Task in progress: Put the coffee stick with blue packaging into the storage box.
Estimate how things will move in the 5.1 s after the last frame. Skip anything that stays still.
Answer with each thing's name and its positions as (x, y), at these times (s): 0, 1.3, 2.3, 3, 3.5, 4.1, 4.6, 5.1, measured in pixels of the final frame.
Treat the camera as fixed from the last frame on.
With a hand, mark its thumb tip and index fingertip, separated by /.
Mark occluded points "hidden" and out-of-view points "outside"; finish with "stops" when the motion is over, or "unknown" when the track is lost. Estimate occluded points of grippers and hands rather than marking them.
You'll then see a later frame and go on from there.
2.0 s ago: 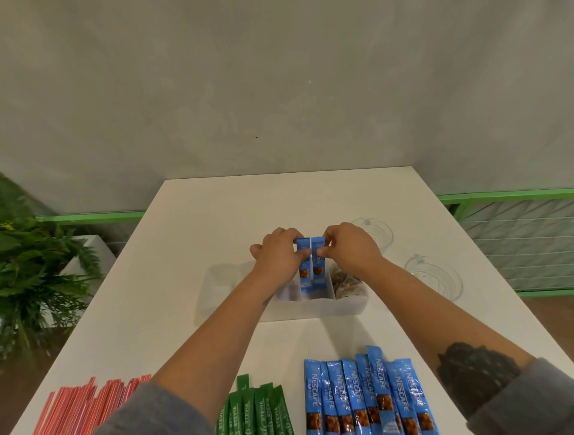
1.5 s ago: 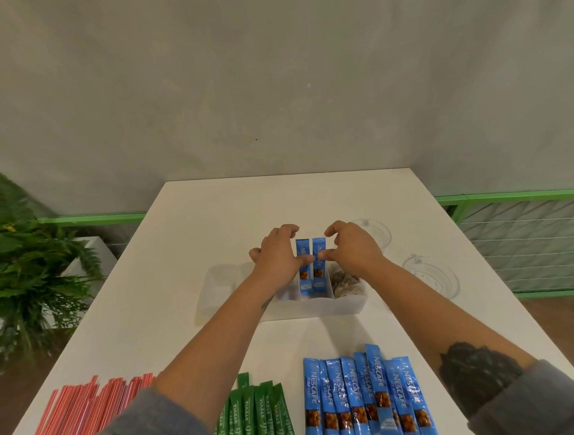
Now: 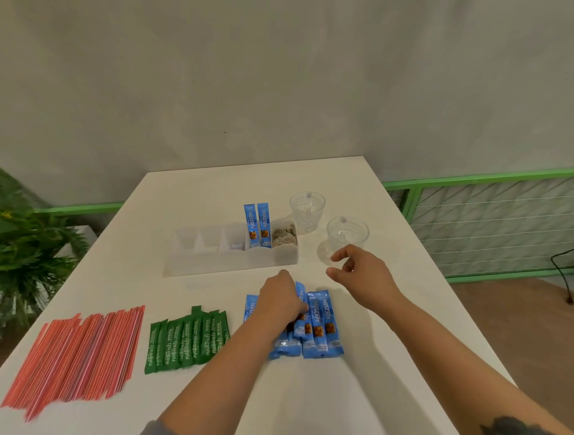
blue coffee stick: (302, 310) (265, 248) (249, 226) (253, 230) (251, 229) stops
blue coffee stick: (317, 325) (299, 256) (263, 225) stops
left hand: (308, 304)/(290, 285) (261, 229)/(258, 230) (247, 217)/(245, 217) (250, 224)/(246, 219) (250, 219)/(241, 213) (271, 232)/(260, 228) (297, 296)/(285, 280) (302, 309)/(284, 286)
right hand: (327, 266)/(332, 258) (301, 233)/(310, 237) (263, 211)/(268, 210) (266, 215)/(273, 211) (264, 206)/(276, 203) (291, 218)/(301, 215) (314, 260)/(323, 255) (327, 275)/(336, 269)

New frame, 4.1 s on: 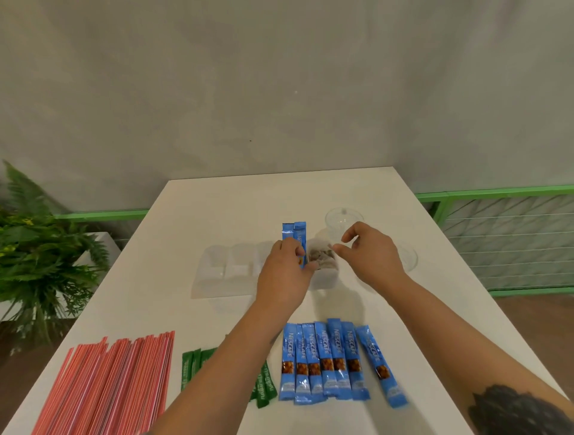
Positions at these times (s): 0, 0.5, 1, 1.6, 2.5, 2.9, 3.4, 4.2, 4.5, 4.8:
blue coffee stick: (338, 357) (338, 357) (338, 355) (342, 344) (302, 230) (288, 234) (289, 254) stops
blue coffee stick: (379, 365) (379, 365) (379, 365) (378, 362) (334, 237) (306, 232) (302, 251) stops
left hand: (313, 258)/(302, 252) (341, 328)/(325, 308) (346, 342)/(324, 315) (353, 329)/(333, 310) (303, 221)/(296, 221) (284, 225)/(285, 222) (283, 245)/(283, 236) (283, 249)/(276, 228) (287, 252)/(277, 227) (291, 252)/(276, 223)
right hand: (335, 242)/(345, 239) (361, 290)/(371, 284) (376, 307)/(386, 300) (366, 352)/(381, 327) (333, 220)/(346, 227) (308, 218)/(312, 219) (303, 238)/(305, 237) (303, 234)/(311, 221) (302, 233)/(314, 222) (307, 233)/(319, 223)

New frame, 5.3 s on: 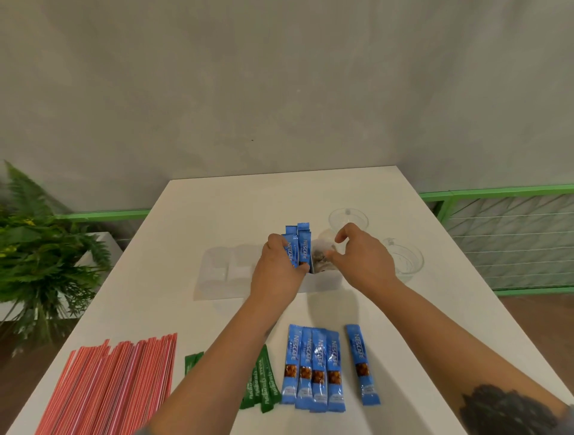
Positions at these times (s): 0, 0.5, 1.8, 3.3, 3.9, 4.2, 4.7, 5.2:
blue coffee stick: (334, 370) (334, 370) (343, 349) (292, 255) stops
blue coffee stick: (361, 364) (360, 363) (380, 326) (307, 251) stops
left hand: (307, 262)/(286, 242) (332, 319)/(313, 297) (346, 350)/(338, 330) (289, 253)/(283, 250) (290, 259)/(281, 243) (289, 259)/(278, 240) (292, 258)/(278, 241) (294, 276)/(282, 263)
right hand: (329, 247)/(339, 239) (347, 324)/(361, 314) (368, 316)/(378, 310) (305, 247)/(312, 245) (305, 252)/(315, 238) (310, 251)/(319, 234) (307, 250)/(316, 239) (317, 254)/(325, 243)

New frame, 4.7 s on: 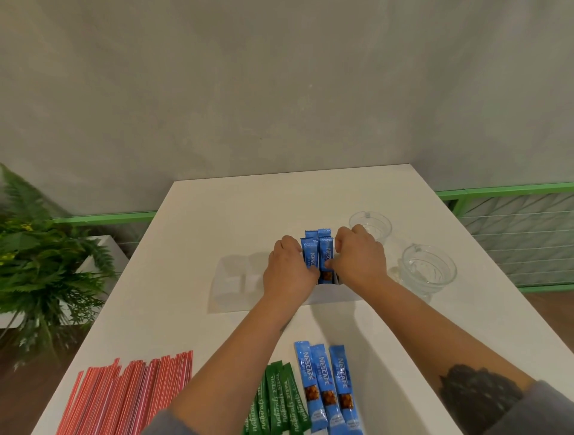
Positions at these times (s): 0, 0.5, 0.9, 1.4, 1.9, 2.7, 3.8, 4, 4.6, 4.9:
blue coffee stick: (326, 387) (326, 387) (326, 387) (336, 383) (321, 360) (308, 285) (312, 268) stops
blue coffee stick: (344, 388) (344, 388) (344, 388) (344, 388) (349, 393) (345, 307) (328, 266) stops
left hand: (313, 267)/(298, 249) (319, 288)/(304, 273) (327, 354)/(307, 335) (342, 382)/(317, 348) (324, 357)/(309, 336) (305, 278)/(302, 269) (310, 270)/(298, 250) (312, 272)/(297, 250) (317, 274)/(293, 238) (308, 283)/(288, 265)
right hand: (328, 259)/(338, 246) (343, 264)/(351, 252) (356, 290)/(362, 276) (366, 307)/(372, 294) (339, 387)/(353, 348) (344, 295)/(345, 293) (332, 261)/(337, 260) (332, 263)/(336, 253) (327, 264)/(343, 242) (327, 265)/(338, 251)

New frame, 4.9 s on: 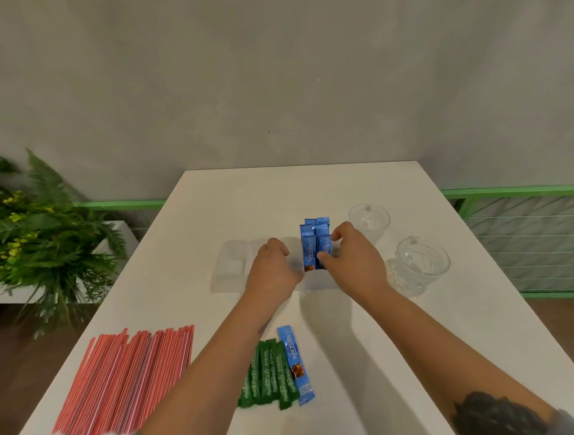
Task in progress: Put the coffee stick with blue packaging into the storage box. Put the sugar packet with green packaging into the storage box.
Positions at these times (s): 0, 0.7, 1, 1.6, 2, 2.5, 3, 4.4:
blue coffee stick: (296, 364) (295, 359) (295, 363) (319, 302) (324, 235) (318, 254) (318, 254) hidden
left hand: (304, 267)/(286, 250) (306, 347)/(287, 313) (301, 324)/(297, 310) (322, 269)/(320, 256) (304, 230)/(314, 221) (302, 250)/(306, 240) (308, 253)/(301, 235) (274, 355)/(262, 327)
right hand: (322, 251)/(334, 238) (314, 308)/(323, 292) (320, 317)/(328, 304) (319, 282)/(322, 281) (329, 219)/(326, 218) (321, 250)/(326, 252) (324, 253)/(332, 236) (280, 352)/(285, 341)

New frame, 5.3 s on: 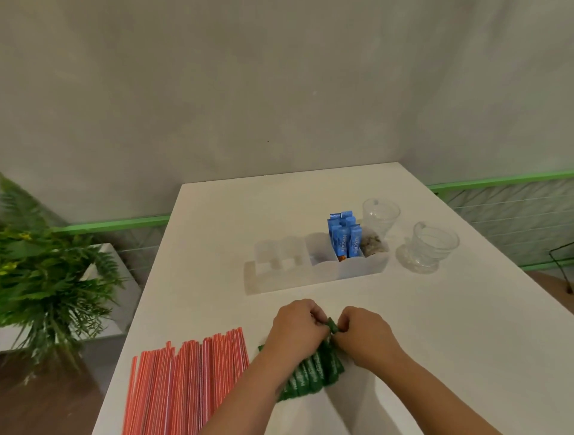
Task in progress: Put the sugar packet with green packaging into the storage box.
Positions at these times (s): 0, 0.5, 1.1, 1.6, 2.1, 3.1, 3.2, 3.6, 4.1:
green sugar packet: (323, 345) (312, 243) (311, 244) (310, 247) stops
green sugar packet: (333, 336) (358, 280) (336, 209) (320, 239) (318, 247) (328, 249) (328, 249) (324, 252) (319, 251)
green sugar packet: (336, 359) (347, 348) stops
left hand: (325, 323)/(330, 320) (306, 230)/(313, 225) (307, 233)/(313, 231) (304, 234)/(308, 230) (307, 237)/(307, 226) (310, 228)/(311, 226) stops
right hand: (336, 334)/(339, 333) (356, 271)/(351, 260) (336, 197)/(334, 197) (321, 221)/(320, 217) (323, 228)/(323, 223) (314, 228)/(319, 218) (319, 227)/(316, 221) (322, 227)/(322, 224) (322, 225)/(324, 224)

